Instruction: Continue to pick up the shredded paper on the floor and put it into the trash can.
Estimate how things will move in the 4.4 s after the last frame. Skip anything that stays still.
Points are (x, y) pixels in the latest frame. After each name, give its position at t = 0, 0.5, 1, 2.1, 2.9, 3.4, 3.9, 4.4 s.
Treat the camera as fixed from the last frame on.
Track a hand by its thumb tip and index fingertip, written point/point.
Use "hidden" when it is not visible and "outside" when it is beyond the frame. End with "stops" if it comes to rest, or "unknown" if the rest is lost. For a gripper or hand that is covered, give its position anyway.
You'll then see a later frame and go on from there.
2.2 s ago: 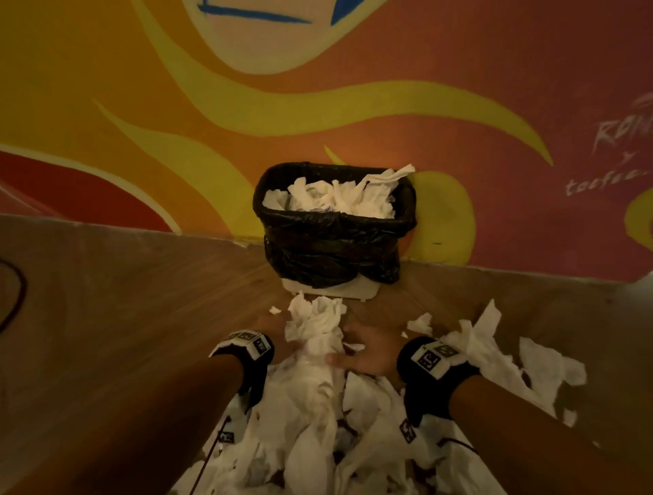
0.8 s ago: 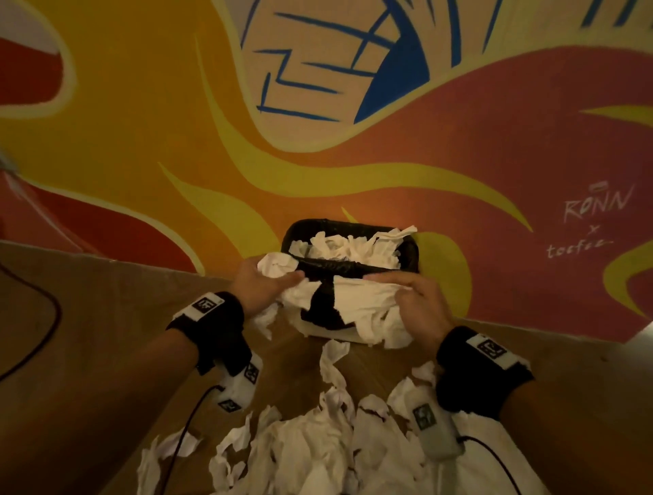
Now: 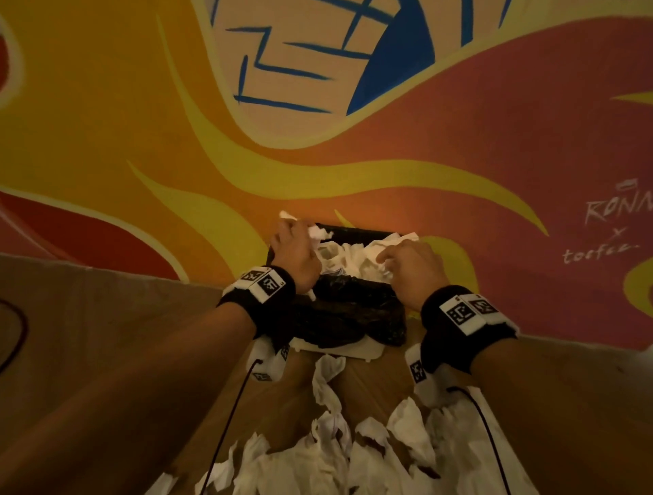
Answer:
bunch of white shredded paper: hidden hidden hidden hidden outside (427, 452) (412, 405) (350, 348)
bunch of white shredded paper: hidden hidden hidden hidden (460, 396) (481, 383) (472, 333) (440, 334)
left hand: (307, 252)/(309, 230) (305, 262)/(318, 253) (317, 249)/(334, 253) (358, 252)/(346, 261) outside/(427, 468) (434, 470)/(416, 477) (374, 388)/(398, 393) (336, 416)/(340, 341)
right hand: (399, 273)/(379, 259) (365, 265)/(381, 286) (355, 276)/(374, 299) (477, 306)/(468, 310) (455, 400)/(464, 393) (485, 420)/(479, 389) (464, 321)/(454, 292) (438, 322)/(439, 331)

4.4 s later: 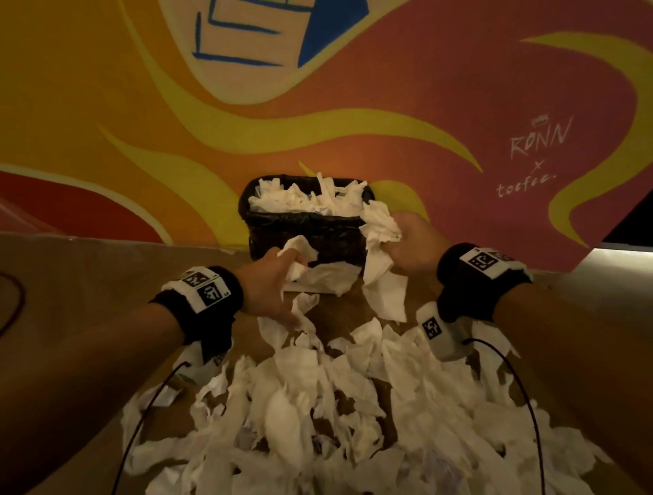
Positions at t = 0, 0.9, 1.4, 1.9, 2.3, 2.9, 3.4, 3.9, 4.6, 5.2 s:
bunch of white shredded paper: (311, 267) (298, 284) (279, 228) (286, 191) (292, 200) (285, 205) (279, 202) stops
bunch of white shredded paper: (380, 245) (373, 207) (360, 175) (344, 190) (324, 197) (330, 206) (320, 204) stops
bunch of white shredded paper: hidden hidden hidden hidden hidden hidden (299, 297) (309, 305) (264, 295) (221, 352)
bunch of white shredded paper: hidden hidden hidden hidden hidden hidden hidden hidden (285, 365) (273, 372)
left hand: (301, 317)/(304, 265) (286, 268)/(277, 268) (249, 224)/(288, 208) (271, 168)/(272, 157) (291, 201)/(285, 187) (307, 208)/(297, 223) (308, 227)/(305, 232) (311, 353)/(315, 340) (271, 303)/(254, 313) (211, 359)/(235, 316)
right hand: (380, 239)/(378, 242) (369, 205)/(358, 194) (367, 172)/(356, 173) (355, 162)/(350, 167) (339, 204)/(339, 194) (322, 210)/(327, 218) (334, 196)/(330, 204) (346, 254)/(342, 264) (275, 381)/(278, 356) (277, 395)/(265, 373)

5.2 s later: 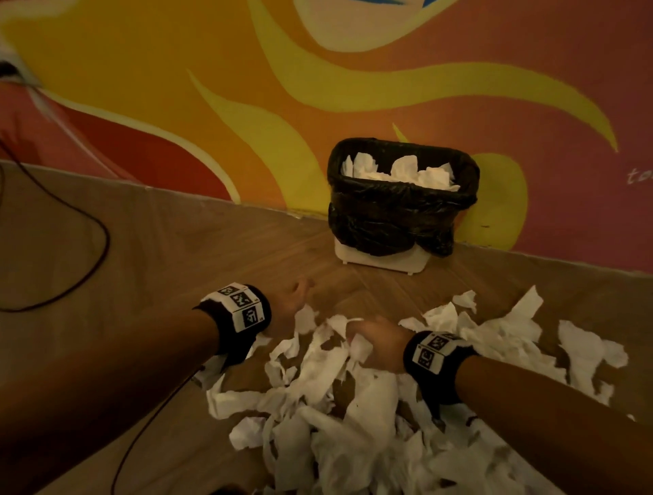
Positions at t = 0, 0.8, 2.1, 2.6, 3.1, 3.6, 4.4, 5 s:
bunch of white shredded paper: (304, 318) (343, 351) (396, 174) (405, 162) (393, 161) (373, 166) (364, 169) (364, 169)
bunch of white shredded paper: (352, 345) (403, 282) (433, 177) (437, 189) (443, 172) (422, 171) (430, 167) (430, 167)
bunch of white shredded paper: hidden hidden hidden hidden hidden hidden (223, 413) (248, 395)
left hand: (291, 323)/(313, 284) (330, 355)/(343, 334) (395, 167)/(385, 152) (417, 169)/(410, 177) (383, 166)/(383, 164) (407, 176)/(389, 199) (258, 418)/(281, 350) (260, 393)/(273, 365)
right hand: (356, 368)/(344, 345) (394, 297)/(394, 276) (452, 180)/(443, 147) (431, 211)/(418, 183) (458, 160)/(444, 157) (422, 182)/(420, 192) (344, 319)/(345, 316) (355, 421)/(340, 408)

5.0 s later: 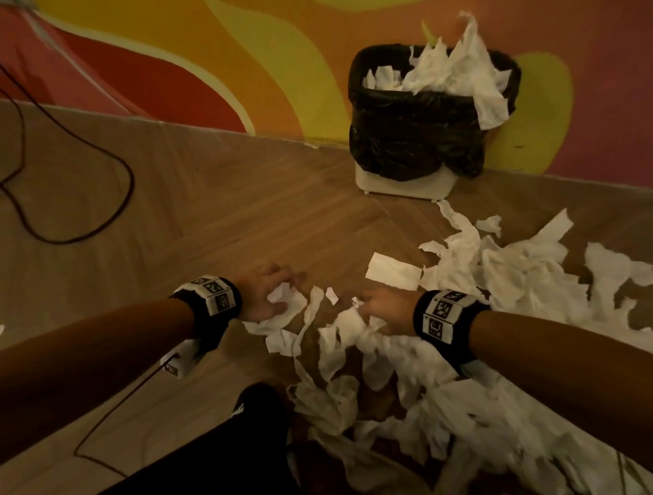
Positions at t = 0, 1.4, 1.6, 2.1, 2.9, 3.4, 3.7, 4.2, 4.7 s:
bunch of white shredded paper: (280, 308) (358, 296) (402, 276) (413, 273) (407, 99) (407, 3) (420, 62) (436, 61) (415, 74)
bunch of white shredded paper: (352, 322) (440, 237) (454, 226) (502, 174) (518, 99) (516, 1) (459, 64) (461, 68) (460, 72)
left hand: (289, 308)/(300, 284) (375, 269)/(367, 273) (415, 277)/(418, 256) (420, 273)/(415, 257) (431, 51)/(392, 104) outside (415, 66)/(399, 95) (438, 65)/(430, 67) (456, 94)/(428, 117)
right hand: (378, 330)/(363, 321) (440, 250)/(438, 243) (457, 229)/(442, 229) (471, 203)/(491, 188) (521, 87)/(539, 91) (520, 19)/(518, 11) (479, 85)/(484, 58) (473, 83)/(470, 62) (463, 91)/(479, 113)

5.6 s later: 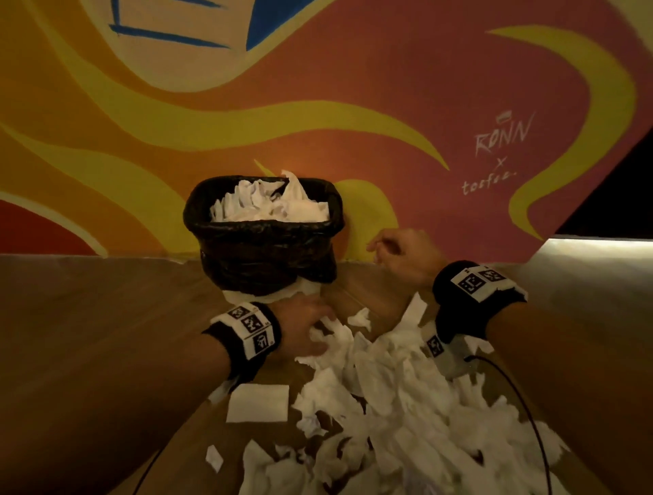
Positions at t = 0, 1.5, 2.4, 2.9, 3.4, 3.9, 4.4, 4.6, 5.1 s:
bunch of white shredded paper: (329, 342) (277, 394) (267, 397) (257, 377) (301, 441) (289, 392) (251, 229) (238, 166) (258, 197)
bunch of white shredded paper: (406, 327) (332, 341) (325, 371) (334, 339) (337, 334) (345, 286) (322, 234) (304, 169) (297, 196)
left hand: (331, 346)/(336, 317) (278, 410)/(283, 367) (275, 399)/(285, 385) (259, 385)/(271, 391) (312, 473)/(322, 422) (299, 384)/(303, 381) (247, 189)/(249, 216) (216, 128)/(226, 132) (254, 202)/(248, 204)
right hand: (379, 246)/(370, 253) (330, 358)/(329, 351) (321, 382)/(319, 356) (346, 322)/(341, 332) (337, 358)/(337, 335) (351, 296)/(350, 284) (329, 202)/(332, 217) (319, 137)/(307, 153) (320, 211)/(307, 199)

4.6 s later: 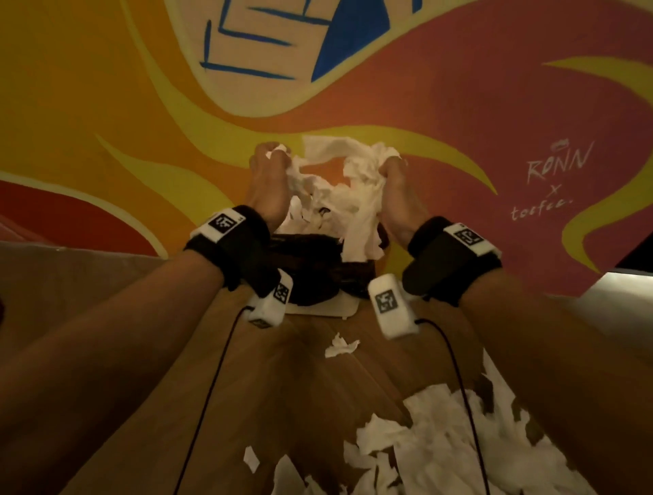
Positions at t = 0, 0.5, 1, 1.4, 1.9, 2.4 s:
bunch of white shredded paper: (298, 184) (308, 211) (309, 212) (314, 211) (301, 216) (308, 209)
bunch of white shredded paper: (359, 189) (346, 213) (342, 206) (340, 215) (335, 209) (342, 208)
left hand: (284, 150)/(290, 154) (305, 216)/(299, 217) (304, 226)/(296, 217) (318, 218)/(297, 236) (330, 222)/(311, 237) (316, 224)/(299, 242)
right hand: (375, 160)/(361, 174) (365, 228)/(353, 216) (348, 223)/(335, 224) (346, 233)/(340, 237) (334, 224)/(347, 238) (341, 227)/(365, 247)

